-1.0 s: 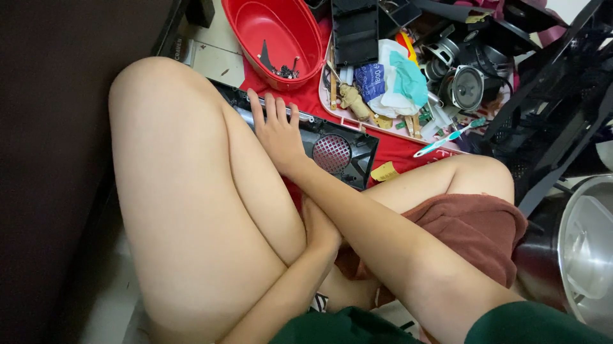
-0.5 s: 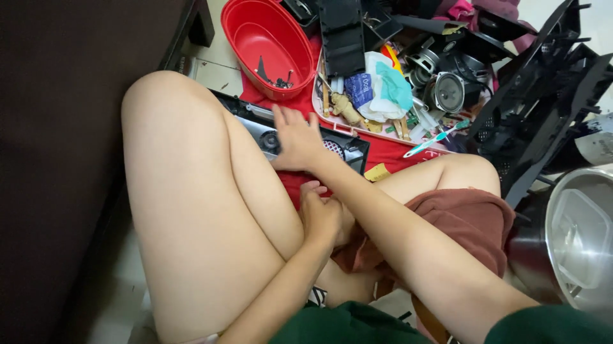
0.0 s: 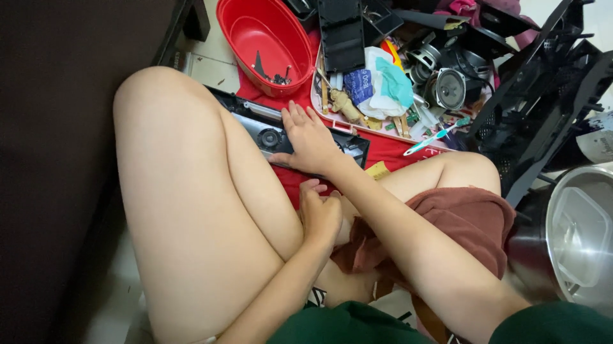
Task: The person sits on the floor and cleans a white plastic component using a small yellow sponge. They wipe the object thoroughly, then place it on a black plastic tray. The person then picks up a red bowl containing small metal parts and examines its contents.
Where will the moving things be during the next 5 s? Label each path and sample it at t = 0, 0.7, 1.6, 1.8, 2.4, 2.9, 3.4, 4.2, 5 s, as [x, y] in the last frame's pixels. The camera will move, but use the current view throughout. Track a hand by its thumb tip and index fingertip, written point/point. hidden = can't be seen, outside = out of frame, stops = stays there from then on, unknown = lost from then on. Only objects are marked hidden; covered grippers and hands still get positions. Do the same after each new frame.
red oval plastic bowl: [266, 44] [274, 46] [430, 114] [434, 112] [442, 129] [412, 189] [399, 195] [393, 196] [386, 202]
black and yellow triangular piece: [259, 65] hidden [402, 129] [404, 128] [409, 146] [371, 194] [352, 199] [348, 201] [342, 206]
left hand: [335, 195]/[317, 182] [336, 191]/[323, 176] [319, 110]/[307, 101] [319, 107]/[307, 99] [332, 94]/[325, 94] [315, 143]/[313, 163] [325, 154]/[310, 182] [318, 170]/[318, 205] [319, 181]/[313, 220]
right hand: [270, 162]/[285, 109] [316, 79]/[313, 88] [447, 157]/[445, 166] [451, 156]/[451, 166] [479, 170]/[478, 181] [481, 193]/[473, 216] [455, 206]/[445, 212] [455, 195]/[453, 211] [395, 207]/[397, 197]

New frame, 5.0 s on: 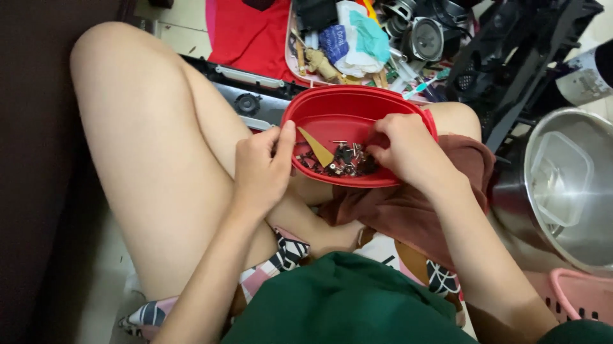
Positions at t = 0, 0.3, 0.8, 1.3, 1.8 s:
black and yellow triangular piece: [318, 149] [313, 146] [365, 143] [391, 135] [390, 136]
right hand: [374, 151]/[374, 142] [329, 165]/[326, 174] [382, 136]/[380, 130] [320, 166]/[314, 159] [319, 162]/[324, 160]

